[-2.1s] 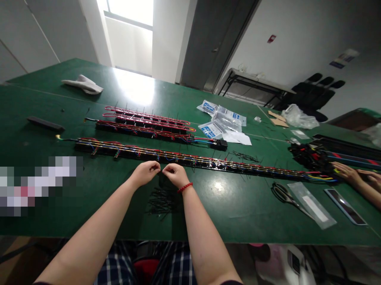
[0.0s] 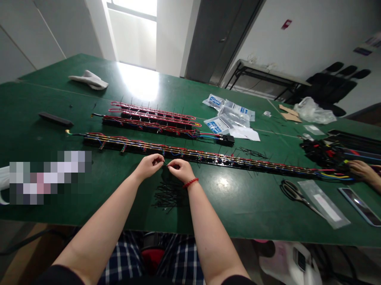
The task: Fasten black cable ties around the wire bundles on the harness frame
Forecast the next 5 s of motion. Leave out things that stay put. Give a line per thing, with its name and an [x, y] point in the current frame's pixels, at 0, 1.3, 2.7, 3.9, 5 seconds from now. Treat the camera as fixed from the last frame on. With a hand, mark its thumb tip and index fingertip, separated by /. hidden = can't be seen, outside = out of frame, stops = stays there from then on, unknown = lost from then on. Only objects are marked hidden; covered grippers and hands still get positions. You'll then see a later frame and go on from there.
right hand: [170, 167]/[167, 167] [168, 167]/[166, 166] [180, 154]/[183, 162] [187, 160]/[186, 169] [184, 160]/[184, 168]

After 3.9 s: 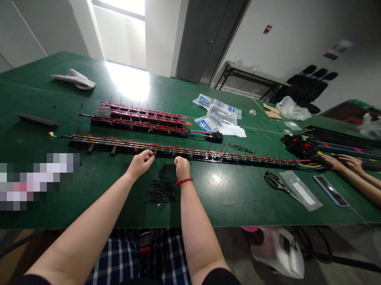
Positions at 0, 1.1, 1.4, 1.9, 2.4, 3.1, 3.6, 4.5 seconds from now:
right hand: [179, 157]/[178, 165] [176, 157]/[176, 165] [176, 157]/[176, 164] [174, 157]/[174, 165] [173, 157]/[174, 165] [191, 155]/[193, 159] [190, 156]/[193, 158] [191, 158]/[193, 157]

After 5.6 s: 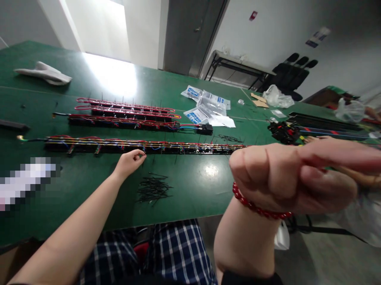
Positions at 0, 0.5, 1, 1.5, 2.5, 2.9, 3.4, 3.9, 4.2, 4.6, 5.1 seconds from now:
black cable tie: [146, 158] [144, 159] [145, 160] [144, 159] [145, 158] [144, 159] [147, 153] [152, 146] [151, 145] stops
left hand: [144, 156]/[143, 156] [145, 156]/[144, 156] [145, 156]/[143, 159] [145, 154]/[143, 158] [145, 155]/[143, 158] [145, 155]/[142, 157] [147, 149]/[146, 151] [149, 146]/[148, 148] [149, 147]/[149, 148] [149, 146]/[149, 148] [150, 148]/[149, 151]

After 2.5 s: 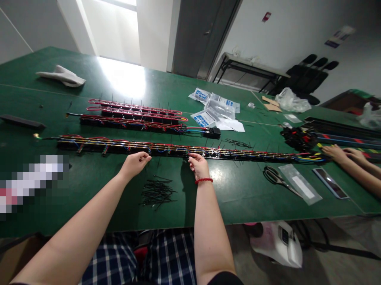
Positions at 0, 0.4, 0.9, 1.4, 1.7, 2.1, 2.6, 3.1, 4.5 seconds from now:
black cable tie: [151, 160] [150, 161] [153, 155] [158, 149] [157, 147] [158, 146] [158, 145] [158, 142] [153, 138]
left hand: [151, 157]/[149, 160] [151, 157]/[148, 159] [153, 151]/[152, 153] [155, 148]/[154, 150] [155, 149]/[155, 151] [155, 148]/[155, 150] [156, 150]/[155, 153] [144, 145]/[147, 139] [146, 145]/[147, 144]
right hand: [188, 157]/[190, 154] [188, 156]/[189, 155] [185, 155]/[188, 157] [166, 142]/[164, 142] [159, 146]/[157, 142] [160, 144]/[160, 144] [159, 142]/[161, 140] [161, 141]/[163, 139] [157, 135]/[157, 135]

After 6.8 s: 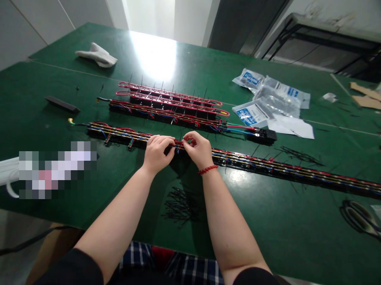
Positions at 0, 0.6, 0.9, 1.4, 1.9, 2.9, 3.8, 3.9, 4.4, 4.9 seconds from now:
left hand: [173, 146]/[174, 145] [176, 155]/[172, 155] [173, 155]/[173, 156] [173, 151]/[175, 150] [178, 147]/[177, 148] [181, 149]/[178, 149] stops
right hand: [184, 141]/[183, 139] [183, 141]/[182, 140] [183, 142]/[182, 141] [182, 143]/[181, 143] stops

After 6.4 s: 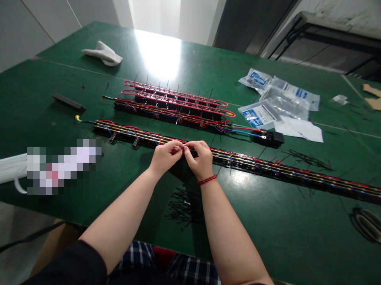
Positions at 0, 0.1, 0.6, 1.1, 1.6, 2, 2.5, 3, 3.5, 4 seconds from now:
right hand: [186, 147]/[184, 147] [186, 147]/[184, 147] [186, 146]/[185, 148] [189, 146]/[187, 148] [189, 146]/[187, 148] [190, 145]/[188, 147] [187, 147]/[186, 147] [188, 151]/[186, 152] [187, 153]/[185, 154] [187, 155]/[186, 156]

